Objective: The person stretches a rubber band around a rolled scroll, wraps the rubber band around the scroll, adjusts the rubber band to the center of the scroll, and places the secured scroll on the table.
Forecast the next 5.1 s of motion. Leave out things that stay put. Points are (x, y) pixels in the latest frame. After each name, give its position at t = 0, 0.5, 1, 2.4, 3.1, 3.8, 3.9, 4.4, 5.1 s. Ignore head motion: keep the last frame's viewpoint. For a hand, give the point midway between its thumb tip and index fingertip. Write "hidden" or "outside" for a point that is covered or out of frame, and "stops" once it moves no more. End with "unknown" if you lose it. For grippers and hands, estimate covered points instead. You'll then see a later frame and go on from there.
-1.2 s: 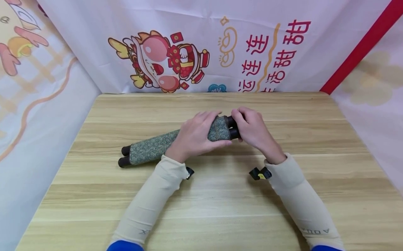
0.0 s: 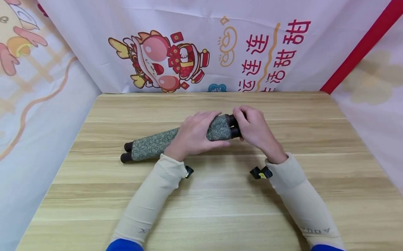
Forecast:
green patterned rolled scroll: (182, 138) (184, 137) (188, 134) (192, 132) (196, 129) stops
thin yellow rubber band: hidden hidden (209, 128) hidden (204, 127) (201, 127) (201, 127) (199, 127) hidden
left hand: (221, 129) (217, 128) (212, 130) (212, 128) (208, 128) (206, 128) (208, 127) (205, 129) (204, 129)
right hand: (230, 113) (231, 112) (235, 109) (240, 107) (243, 105) stops

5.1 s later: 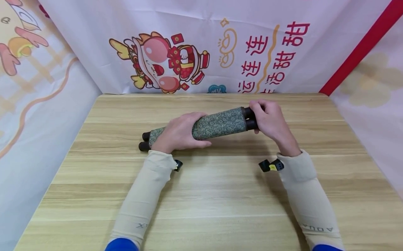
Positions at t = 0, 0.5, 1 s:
left hand: (205, 129) (199, 131) (197, 131)

